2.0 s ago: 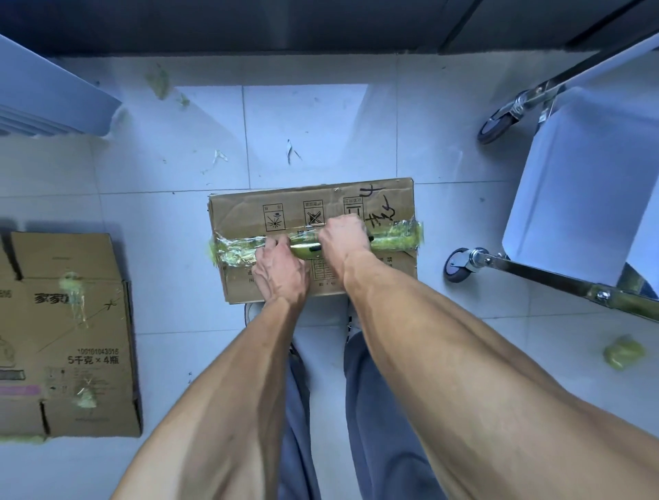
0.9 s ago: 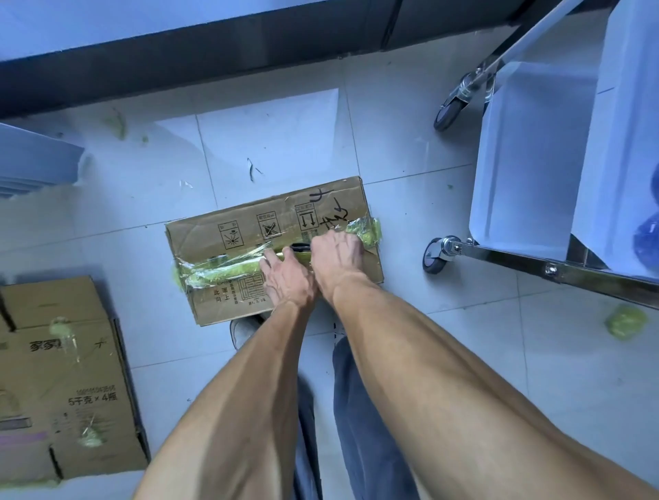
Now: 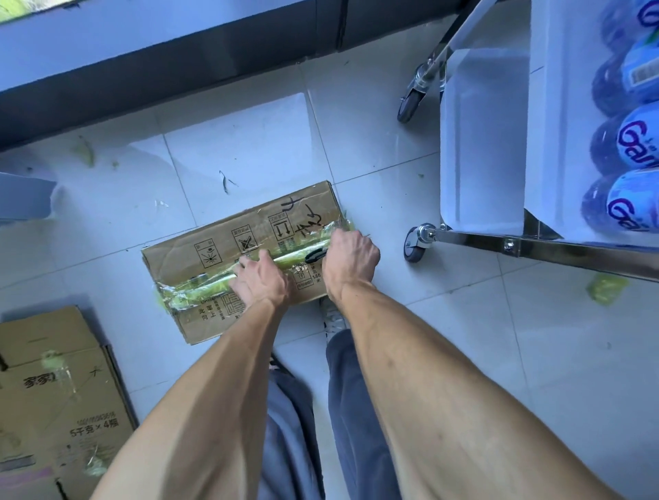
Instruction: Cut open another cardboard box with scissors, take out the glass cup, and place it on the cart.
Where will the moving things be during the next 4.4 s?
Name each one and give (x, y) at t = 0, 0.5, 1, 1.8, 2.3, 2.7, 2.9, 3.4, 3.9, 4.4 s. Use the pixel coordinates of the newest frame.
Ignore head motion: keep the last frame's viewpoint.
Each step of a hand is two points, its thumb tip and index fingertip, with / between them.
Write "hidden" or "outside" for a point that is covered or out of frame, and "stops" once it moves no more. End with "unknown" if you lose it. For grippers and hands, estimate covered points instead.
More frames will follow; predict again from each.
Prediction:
taped cardboard box: (247, 263) (251, 257) (251, 257) (251, 257) (251, 257) (253, 249) stops
black-handled scissors: (320, 254) (325, 252) (320, 266) (330, 275) (339, 271) (337, 257) (344, 250) (343, 251) (344, 249) (348, 244)
left hand: (275, 274)/(264, 267) (309, 264)/(316, 264) (296, 266)/(302, 266) (316, 289)/(326, 279) (314, 282)/(331, 276) (281, 245)/(296, 209) (277, 238)/(297, 203) (284, 244)/(297, 186) (299, 245)/(302, 193) (276, 243)/(298, 197)
right hand: (349, 241)/(340, 246) (348, 254)/(354, 249) (346, 279)/(336, 269) (357, 269)/(358, 260) (336, 284)/(355, 268) (347, 264)/(348, 258) (326, 261)/(352, 250) (348, 271)/(354, 254) (348, 268)/(354, 256) (350, 260)/(354, 253)

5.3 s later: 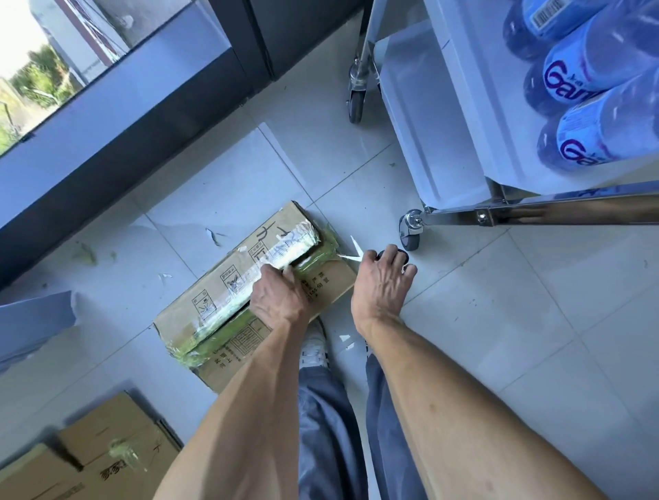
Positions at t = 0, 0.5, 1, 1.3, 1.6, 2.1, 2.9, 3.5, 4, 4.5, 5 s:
taped cardboard box: (253, 296) (255, 298) (256, 296) (258, 301) (254, 299) (264, 291) (279, 280) stops
black-handled scissors: (364, 259) (364, 252) (364, 253) (363, 270) (356, 276) (201, 409) (146, 441) (128, 432) (108, 434) (82, 479) outside
left hand: (287, 270)/(278, 281) (297, 272)/(294, 277) (296, 276)/(294, 277) (296, 285)/(295, 290) (276, 312)/(267, 301) (137, 382)/(138, 361) (134, 397)/(137, 381) (131, 403)/(134, 383) (118, 408)/(121, 390) (105, 420)/(124, 410) (235, 426)/(243, 415)
right hand: (382, 272)/(377, 258) (374, 259)/(362, 243) (376, 254)/(363, 253) (375, 273)/(369, 260) (373, 276)/(373, 262) (247, 378)/(248, 368) (192, 421)/(199, 407) (189, 406)/(184, 393) (157, 405)/(176, 389) (143, 442)/(166, 427) (306, 476)/(311, 465)

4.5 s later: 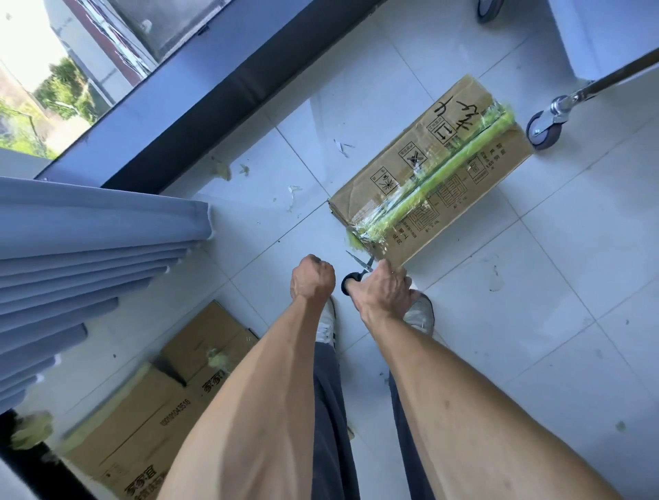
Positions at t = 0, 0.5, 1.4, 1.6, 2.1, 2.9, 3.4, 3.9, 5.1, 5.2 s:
taped cardboard box: (429, 172) (429, 172) (429, 172) (429, 172) (429, 172) (429, 172) (429, 172) (418, 176) (424, 197) (423, 197)
black-handled scissors: (362, 271) (583, 306) outside outside outside outside hidden hidden hidden hidden
left hand: (314, 271)/(321, 270) (461, 256)/(456, 255) outside outside outside outside (548, 219)/(534, 195) (424, 207)/(410, 192) (425, 227)/(421, 227) (431, 214)/(421, 211)
right hand: (356, 286)/(373, 276) (525, 309)/(523, 303) outside outside outside outside (636, 267)/(630, 251) (475, 174)/(465, 175) (487, 207)/(479, 207) (469, 204)/(463, 199)

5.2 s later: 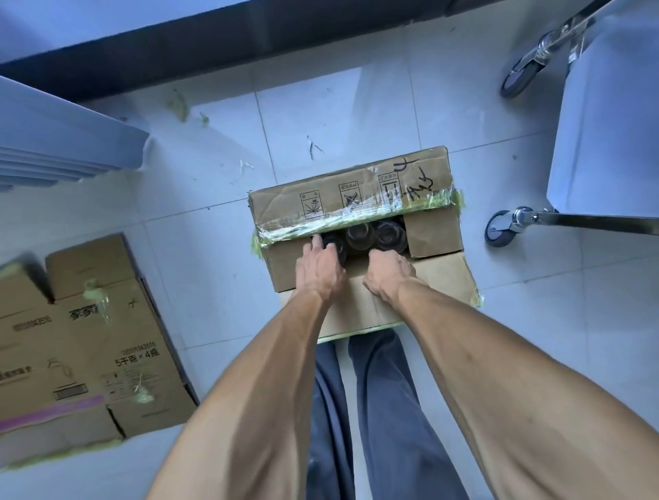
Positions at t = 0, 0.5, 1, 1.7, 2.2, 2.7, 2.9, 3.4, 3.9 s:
taped cardboard box: (358, 237) (356, 210) (357, 208) (357, 217) (357, 222) (361, 245) (365, 255) (390, 310) (445, 361)
left hand: (336, 264)/(332, 256) (315, 194)/(302, 142) (335, 198)/(328, 170) (282, 260)/(257, 248) (353, 278)/(340, 259) (351, 299)/(358, 294) (357, 308)/(366, 300) (402, 359)/(404, 344) (474, 399)/(471, 385)
right hand: (374, 273)/(376, 264) (377, 184)/(384, 126) (366, 193)/(372, 170) (443, 212)/(450, 198) (416, 265)/(417, 245) (407, 293)/(395, 282) (411, 299)/(399, 291) (442, 329)/(436, 331) (500, 359)/(498, 364)

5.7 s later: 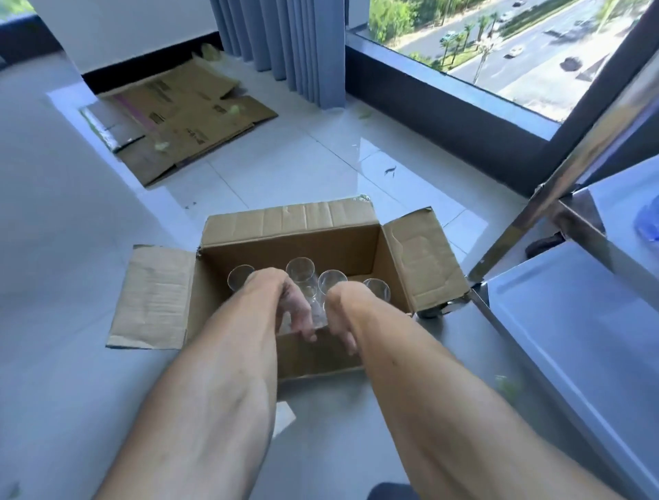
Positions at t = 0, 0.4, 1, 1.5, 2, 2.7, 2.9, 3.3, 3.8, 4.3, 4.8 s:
clear glass cup: (376, 293) (376, 293) (376, 293) (376, 293) (362, 304) (363, 299) (366, 281) (428, 276) (564, 320) (584, 320) (580, 332)
clear glass cup: (314, 309) (314, 309) (314, 309) (314, 309) (296, 306) (301, 307) (307, 284) (394, 247) (532, 291) (550, 279) (547, 283)

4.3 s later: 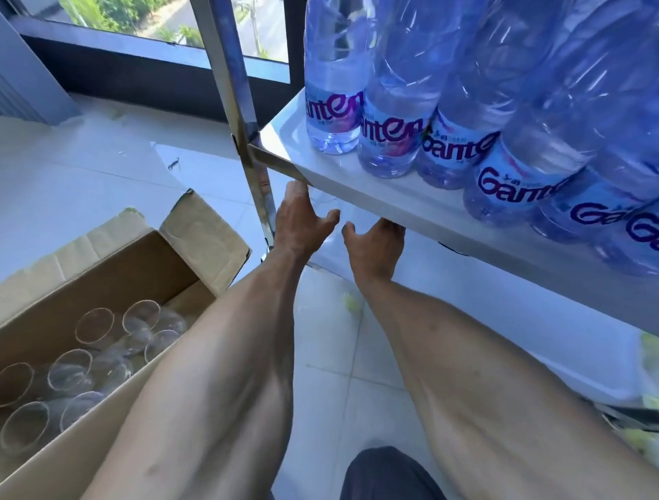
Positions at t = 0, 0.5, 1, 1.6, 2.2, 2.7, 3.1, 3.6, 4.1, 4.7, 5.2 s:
clear glass cup: (369, 221) (366, 231) (365, 231) (382, 223) (381, 216) (381, 216) (381, 216) (381, 216) (381, 216) (381, 216) hidden
clear glass cup: (320, 205) (321, 209) (320, 206) (343, 203) stops
clear glass cup: (163, 347) (163, 347) (163, 347) (163, 347) (163, 347) (163, 347) (163, 347) (153, 351) (139, 342) (241, 245) (376, 232)
clear glass cup: (83, 411) (83, 411) (83, 411) (83, 411) (83, 411) (83, 411) (83, 411) (81, 412) (45, 396) (140, 256) (309, 226)
left hand: (337, 209)/(314, 180) (336, 219)/(300, 193) (333, 216)/(294, 200) (357, 196)/(339, 192) (292, 233)/(298, 223) (103, 264)/(114, 250) (104, 383)/(58, 388) (106, 406)/(67, 399) (103, 389)/(60, 387) (182, 263)/(124, 224) (324, 244)/(303, 200)
right hand: (348, 225)/(387, 208) (346, 237)/(385, 225) (349, 235)/(378, 237) (370, 228)/(397, 228) (373, 263)/(400, 251) (235, 235)/(236, 218) (138, 332)/(153, 317) (158, 368)/(174, 336) (119, 364)/(142, 328) (215, 256)/(253, 218) (360, 234)/(393, 216)

